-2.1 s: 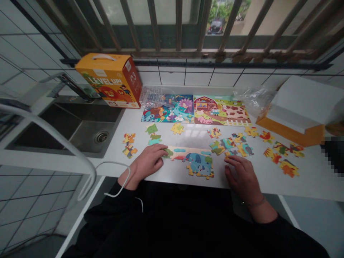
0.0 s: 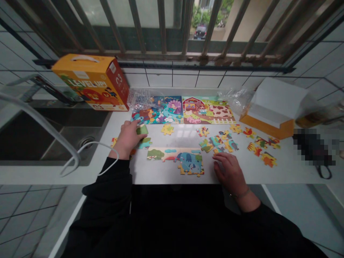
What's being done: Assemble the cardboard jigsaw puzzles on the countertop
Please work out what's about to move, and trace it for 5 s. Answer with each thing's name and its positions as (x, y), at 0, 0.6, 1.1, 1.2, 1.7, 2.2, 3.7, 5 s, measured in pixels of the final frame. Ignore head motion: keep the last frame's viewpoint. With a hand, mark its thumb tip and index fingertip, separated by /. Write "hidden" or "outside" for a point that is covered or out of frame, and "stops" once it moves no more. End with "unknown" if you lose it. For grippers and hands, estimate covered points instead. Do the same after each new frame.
puzzle piece with small green tree: (153, 154) (153, 154) (153, 154) (153, 154) (153, 154) (153, 154) (153, 153) (157, 138)
puzzle piece with large green treetop: (142, 130) (197, 155) (192, 144) (193, 143) (208, 145) (204, 151) (205, 154) (205, 136)
yellow-green puzzle piece: (168, 130) (168, 130) (168, 130) (164, 130) (137, 130) stops
partly assembled elephant puzzle: (185, 160) (185, 160) (185, 160) (185, 160) (185, 160) (185, 160) (187, 159) (186, 142)
yellow and pink puzzle piece: (203, 132) (203, 132) (203, 132) (203, 132) (215, 134) (221, 131) stops
left hand: (145, 135)/(140, 123) (198, 161)/(198, 150) (179, 146)/(180, 136) (176, 144)/(177, 134) (151, 141)/(151, 132) (140, 138)/(143, 133) (181, 171)/(184, 156) (178, 161)/(180, 151)
right hand: (216, 163)/(213, 158) (198, 159)/(200, 162) (192, 139)/(188, 134) (194, 138)/(190, 133) (213, 141)/(209, 140) (207, 146)/(208, 151) (209, 147)/(211, 150) (269, 158)/(270, 160)

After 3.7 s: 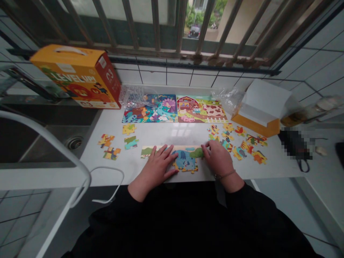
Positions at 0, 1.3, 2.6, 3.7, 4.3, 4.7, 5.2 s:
puzzle piece with small green tree: (146, 152) (151, 137) stops
puzzle piece with large green treetop: (198, 152) (199, 135) stops
partly assembled elephant puzzle: (181, 158) (180, 141) stops
puzzle piece with tree trunk: (252, 140) (252, 140) (252, 140) (254, 139) (187, 155) (165, 160) (152, 158)
left hand: (176, 170)/(178, 155) (172, 160)/(174, 149) (175, 166)/(179, 158) (172, 163)/(176, 159) (180, 162)/(178, 157) (161, 155)/(163, 155) (153, 164)/(148, 150)
right hand: (203, 146)/(205, 148) (257, 155)/(258, 156) (227, 164)/(222, 158) (256, 142)/(259, 141) (186, 160)/(191, 158) (181, 161)/(184, 160) (185, 164)/(185, 165)

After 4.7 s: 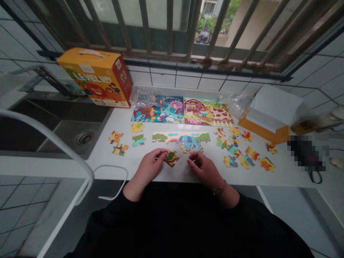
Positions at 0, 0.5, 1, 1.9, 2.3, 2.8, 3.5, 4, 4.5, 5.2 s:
puzzle piece with tree trunk: (171, 158) (158, 156) (159, 156) (167, 152) (168, 153) (184, 159) (207, 147) (205, 146) (205, 146) (206, 149)
left hand: (166, 153)/(169, 154) (158, 162)/(155, 148) (157, 164)/(156, 152) (165, 152)/(159, 152) (166, 153)/(161, 153) (181, 159)/(176, 159) (184, 163)/(185, 159) (186, 167)/(189, 160) stops
right hand: (187, 161)/(189, 161) (190, 165)/(190, 166) (189, 165)/(190, 166) (189, 166)/(189, 167) (188, 166)/(189, 166) (188, 168)/(189, 156) (207, 152)/(206, 145) (209, 150)/(205, 146) (207, 152)/(203, 146) (221, 150)/(220, 146)

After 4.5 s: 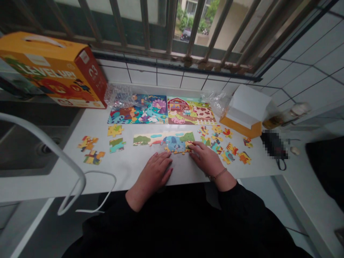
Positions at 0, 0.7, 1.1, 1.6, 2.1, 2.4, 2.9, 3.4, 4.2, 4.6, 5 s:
teal and green puzzle piece: (117, 145) (117, 145) (117, 145) (118, 147) (133, 151) (130, 158) (137, 161) (141, 163) (142, 165) (142, 164) (139, 165)
left hand: (170, 169)/(173, 163) (169, 169)/(172, 164) (161, 165)/(163, 161) (121, 150)/(117, 144) (132, 154)/(128, 150) (129, 159)/(125, 159) (133, 167)/(136, 161) (139, 170)/(138, 157) (135, 166)/(142, 156) (144, 170)/(139, 157) (140, 166)/(134, 156)
right hand: (192, 153)/(188, 147) (205, 149)/(204, 145) (209, 157)/(210, 160) (206, 164)/(208, 171) (214, 161)/(215, 168) (249, 153)/(248, 155) (243, 160)/(248, 154) (245, 154)/(246, 153) (196, 165)/(194, 165) (195, 166)/(194, 165) (197, 163)/(195, 163)

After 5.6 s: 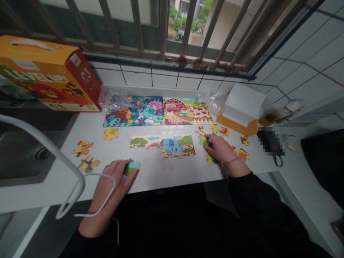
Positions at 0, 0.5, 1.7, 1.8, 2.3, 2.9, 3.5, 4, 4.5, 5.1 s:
green grass puzzle piece: (204, 141) (206, 143) (175, 172) (169, 175) (160, 154) (160, 173) stops
yellow and pink puzzle piece: (201, 130) (201, 130) (201, 130) (201, 130) (201, 130) (201, 130) (201, 131) (201, 131) (175, 146) (159, 153)
left hand: (137, 170)/(132, 161) (137, 166)/(129, 160) (168, 186)/(165, 166) (169, 185)/(167, 167) (159, 161)/(159, 147) (159, 181)/(162, 170) stops
right hand: (205, 146)/(204, 137) (209, 143)/(212, 147) (179, 170)/(181, 174) (173, 173)/(174, 176) (180, 167)/(177, 164) (181, 168)/(178, 167) (205, 137)/(204, 133) (200, 137)/(201, 129) (175, 143)/(176, 137) (163, 148)/(167, 152)

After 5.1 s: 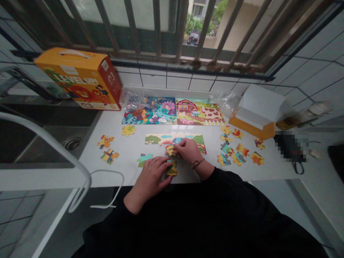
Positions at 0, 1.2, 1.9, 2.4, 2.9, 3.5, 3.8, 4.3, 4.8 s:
green grass puzzle piece: (171, 168) (171, 168) (171, 167) (171, 167) (171, 167) (172, 174) (173, 180) (173, 184) (173, 184)
yellow and blue puzzle piece: (226, 138) (226, 138) (226, 138) (226, 138) (227, 138) (188, 151) (172, 161) (169, 164) (169, 165)
left hand: (170, 176)/(173, 165) (170, 175)/(172, 163) (170, 174)/(172, 163) (170, 173)/(171, 163) (170, 175)/(171, 166) (172, 180)/(172, 172) (172, 188)/(172, 179) (173, 192)/(172, 182) (173, 192)/(171, 182)
right hand: (175, 145)/(179, 149) (174, 152)/(173, 148) (175, 153)/(173, 151) (202, 142)/(200, 139) (224, 140)/(230, 140) (190, 149)/(187, 146) (171, 156)/(168, 152) (171, 170)/(170, 165) (174, 167)/(170, 162)

